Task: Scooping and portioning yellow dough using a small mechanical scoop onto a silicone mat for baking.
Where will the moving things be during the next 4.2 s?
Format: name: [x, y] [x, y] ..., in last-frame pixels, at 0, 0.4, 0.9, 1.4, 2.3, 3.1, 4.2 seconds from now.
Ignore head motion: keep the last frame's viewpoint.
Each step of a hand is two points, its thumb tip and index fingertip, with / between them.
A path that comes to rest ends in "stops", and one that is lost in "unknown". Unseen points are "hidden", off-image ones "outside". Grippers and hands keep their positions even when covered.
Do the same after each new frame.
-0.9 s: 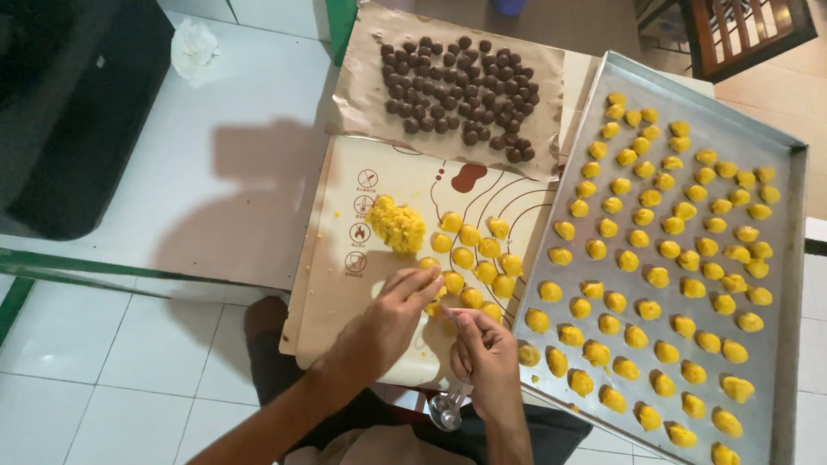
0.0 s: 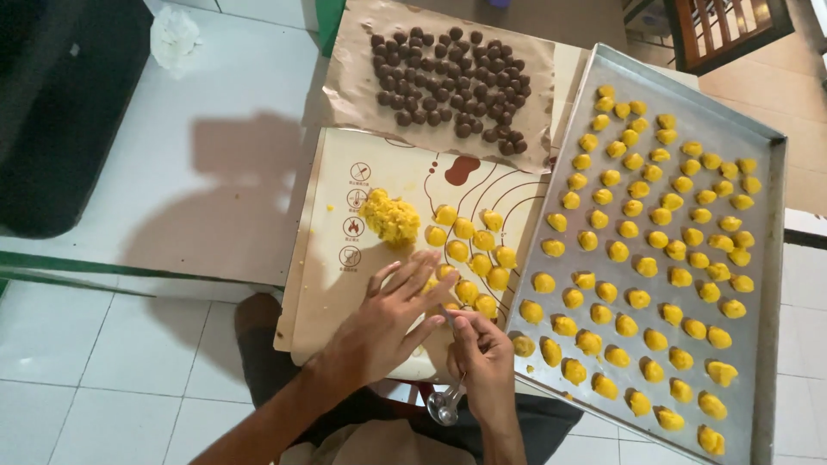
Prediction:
metal measuring spoon set: [455, 366] [461, 371] [475, 369] [477, 371] [486, 374] [485, 367] [503, 381]
scoopful of yellow dough: [437, 297] [444, 295] [453, 293] [454, 299] [455, 310] [455, 301] [478, 313]
left hand: [440, 321]/[453, 273] [439, 320]/[457, 296] [453, 315]/[462, 268] [455, 321]/[472, 289] [464, 327]/[470, 296] [469, 319]/[472, 284] [471, 327]/[479, 284]
right hand: [459, 319]/[442, 319] [466, 324]/[447, 323] [488, 323]/[467, 320] [481, 326]/[461, 326] [493, 342]/[472, 340] [491, 333]/[471, 330] [513, 343]/[491, 339]

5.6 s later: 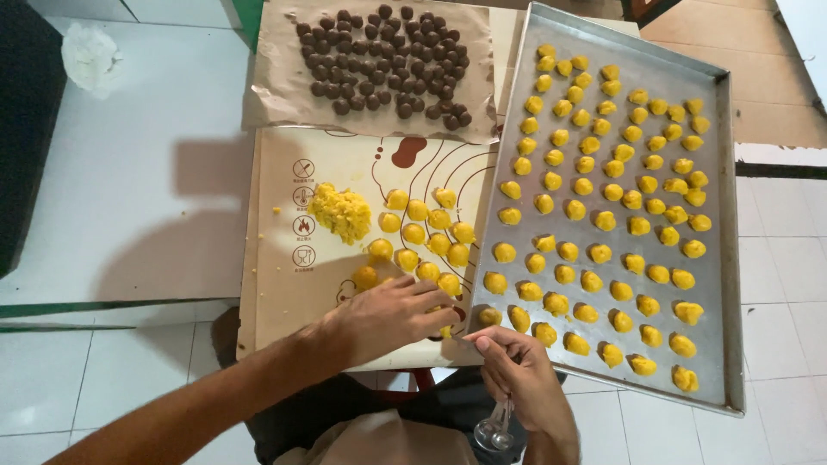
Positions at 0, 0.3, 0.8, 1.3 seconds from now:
metal measuring spoon set: [488, 375] [487, 375] [487, 380] [507, 373]
left hand: [420, 326]/[457, 314] [429, 339]/[460, 324] [418, 336]/[456, 328] [465, 318]/[486, 300]
right hand: [479, 340]/[461, 343] [478, 341]/[461, 346] [477, 344]/[460, 350] [502, 331]/[482, 329]

